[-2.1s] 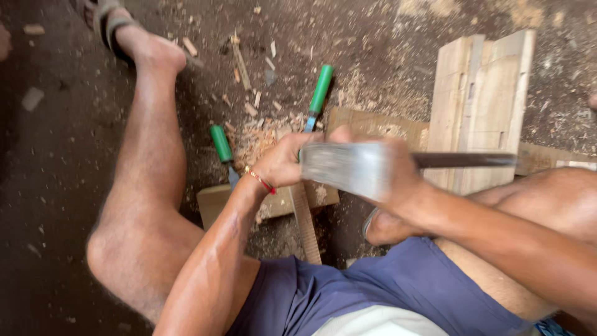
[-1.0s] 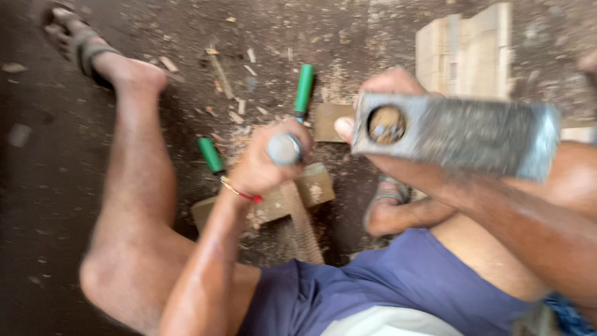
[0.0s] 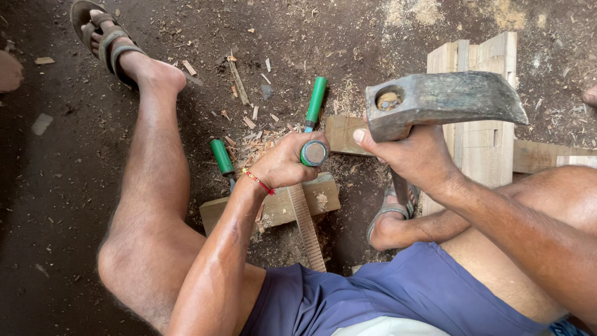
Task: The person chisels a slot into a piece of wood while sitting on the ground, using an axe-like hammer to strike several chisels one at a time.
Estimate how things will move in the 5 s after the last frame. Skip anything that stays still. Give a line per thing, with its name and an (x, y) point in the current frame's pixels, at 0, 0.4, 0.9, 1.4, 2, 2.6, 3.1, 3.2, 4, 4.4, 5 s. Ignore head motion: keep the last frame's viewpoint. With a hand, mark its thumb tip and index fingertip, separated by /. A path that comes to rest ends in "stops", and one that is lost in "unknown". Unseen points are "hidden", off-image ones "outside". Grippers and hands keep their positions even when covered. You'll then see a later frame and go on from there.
axe-like hammer with dark handle: (424, 110) (392, 151) (369, 162) (362, 163) (447, 113) (461, 103) (461, 98) (461, 98) (458, 98) (455, 99) (455, 104)
green-handled chisel with wide blade: (312, 154) (307, 159) (297, 163) (297, 162) (264, 124) (276, 179) stops
left hand: (315, 173)/(322, 158) (314, 178)/(330, 155) (318, 171)/(326, 149) (311, 176)/(317, 161) (280, 138)/(276, 110) (296, 184)/(287, 177) (292, 186)/(288, 179) (293, 187)/(289, 180) (296, 189)/(294, 180) stops
right hand: (360, 137)/(371, 132) (343, 159)/(347, 140) (337, 169)/(326, 168) (331, 165)/(337, 151) (392, 110)/(410, 103) (406, 100)/(415, 105) (404, 97)/(412, 103) (403, 96)/(411, 101) (400, 96)/(409, 101) (399, 97)/(409, 101) (396, 103)/(408, 108)

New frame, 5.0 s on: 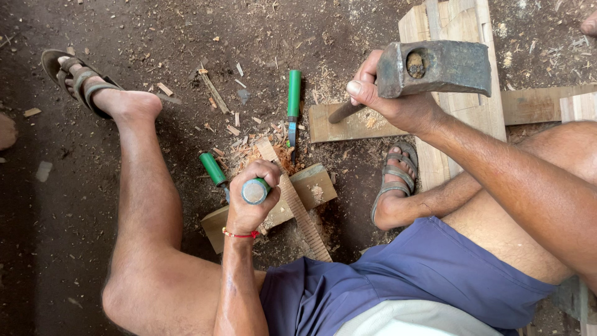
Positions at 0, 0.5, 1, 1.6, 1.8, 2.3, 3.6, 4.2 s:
axe-like hammer with dark handle: (413, 77) (358, 117) (331, 180) (329, 164) (329, 163) (334, 161) (330, 157) (404, 100)
green-handled chisel with wide blade: (258, 188) (262, 186) hidden hidden hidden hidden (260, 182) (237, 189)
left hand: (279, 191)/(272, 185) (281, 189)/(277, 179) (289, 187)/(281, 168) (287, 180)/(281, 165) (290, 179)/(283, 163) (290, 174)/(284, 161) (290, 173)/(283, 156) (259, 188)/(246, 183)
right hand: (352, 88)/(367, 91) (310, 164)/(308, 141) (294, 187)/(308, 173) (299, 166)/(288, 157) (314, 168)/(305, 159) (296, 169)/(298, 154) (318, 168)/(294, 149) (340, 105)/(359, 102)

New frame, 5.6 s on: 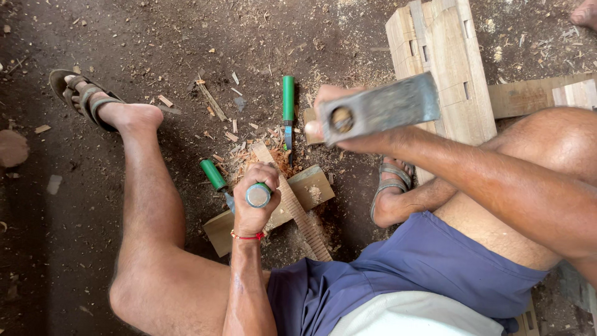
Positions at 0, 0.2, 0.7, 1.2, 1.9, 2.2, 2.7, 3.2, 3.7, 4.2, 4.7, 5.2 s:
axe-like hammer with dark handle: (373, 112) (329, 153) (312, 171) (306, 162) (324, 109) (322, 117) (322, 145) (313, 172) (313, 166) (313, 154) (363, 111) (358, 107)
green-handled chisel with wide blade: (261, 191) (252, 192) hidden hidden (256, 190) (256, 191) (258, 188) hidden hidden hidden (227, 189) (251, 184)
left hand: (278, 194)/(271, 188) (279, 191)/(273, 178) (288, 174)/(279, 169) (282, 164)/(277, 163) (276, 192)/(264, 183) (275, 193)/(266, 185) (285, 179)/(275, 158) (292, 171)/(281, 166) (287, 162)/(282, 160) (284, 166)/(276, 154) (251, 180)/(232, 178) (273, 185)/(262, 178)
right hand: (308, 127)/(326, 122) (289, 158)/(280, 159) (277, 177)/(283, 164) (265, 168)/(274, 152) (294, 158)/(291, 129) (294, 165)/(293, 137) (290, 172)/(275, 148) (282, 188)/(285, 165) (283, 170)/(282, 159) (276, 173)/(286, 157) (303, 145)/(309, 126) (308, 154)/(309, 138)

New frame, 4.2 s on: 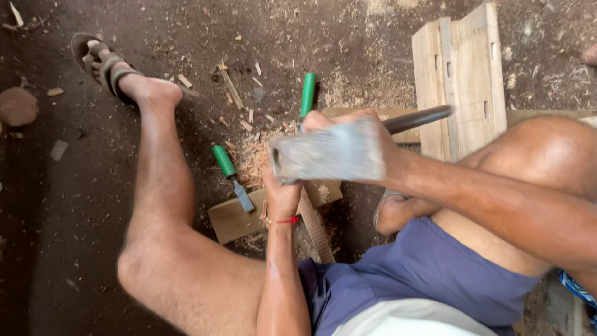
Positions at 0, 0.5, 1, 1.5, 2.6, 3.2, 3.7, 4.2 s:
axe-like hammer with dark handle: (345, 147) (403, 112) (392, 109) (366, 147) (344, 151) (413, 117) (402, 100) (393, 105)
green-handled chisel with wide blade: hidden (251, 172) (271, 172) (284, 170) hidden (237, 155) (259, 145) (268, 150)
left hand: (302, 160)/(295, 147) (275, 167)/(259, 162) (292, 176)/(284, 167) (306, 167)/(299, 158) (303, 155)/(299, 149) (270, 151)/(251, 145) (285, 142)/(274, 142) (294, 146)/(283, 145)
right hand: (307, 161)/(317, 147) (339, 136)/(345, 120) (336, 148)/(339, 133) (329, 179)/(321, 153) (302, 157)/(313, 141) (335, 143)/(343, 121) (345, 142)/(349, 121) (342, 150)/(345, 142)

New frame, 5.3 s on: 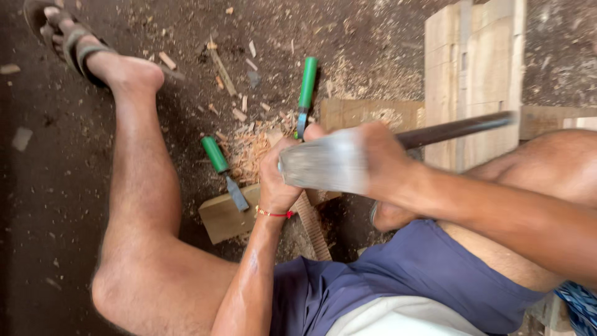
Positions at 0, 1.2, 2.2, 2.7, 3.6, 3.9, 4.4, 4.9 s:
axe-like hammer with dark handle: (359, 156) (466, 89) (394, 170) (366, 179) (412, 145) (471, 93) (485, 71) (486, 68)
green-handled chisel with wide blade: hidden (254, 175) (284, 175) (283, 176) (272, 154) (230, 153) (249, 169) (256, 173)
left hand: (309, 164)/(302, 154) (277, 177)/(260, 165) (304, 175)/(299, 169) (308, 168)/(302, 166) (291, 163)/(288, 153) (238, 120)/(217, 119) (246, 150)/(222, 139) (266, 155)/(248, 133)
right hand: (314, 173)/(328, 167) (397, 86)/(404, 85) (326, 175)/(342, 156) (316, 192)/(324, 168) (336, 150)/(350, 137) (468, 48)/(459, 57) (427, 66)/(437, 61) (425, 61)/(434, 58)

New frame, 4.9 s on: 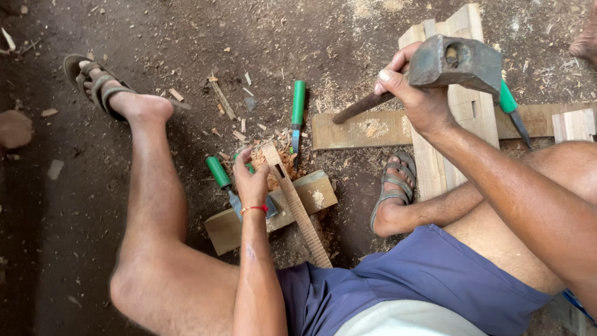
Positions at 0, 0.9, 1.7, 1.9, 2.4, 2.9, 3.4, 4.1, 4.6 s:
axe-like hammer with dark handle: (434, 72) (420, 76) (426, 65) (415, 65) (400, 78) (401, 84) (371, 140) (346, 140) (411, 75)
green-handled chisel with narrow blade: (298, 116) (296, 99) (240, 131) (233, 160) (232, 134) (251, 144) (263, 166) (251, 156) (198, 154)
left hand: (265, 168)/(249, 149) (299, 119)/(293, 109) (266, 127)/(258, 122) (275, 152)/(262, 147) (277, 151)/(265, 151) (298, 161)/(290, 154) (302, 176)/(303, 153) (293, 148)/(289, 148) (268, 157)/(254, 162)
right hand: (384, 71)/(392, 68) (375, 77)/(391, 68) (374, 84)/(377, 81) (362, 86)/(368, 80) (345, 101)/(353, 98) (337, 104)/(350, 104) (330, 145)/(329, 137) (317, 165)/(314, 148) (344, 122)/(365, 117)

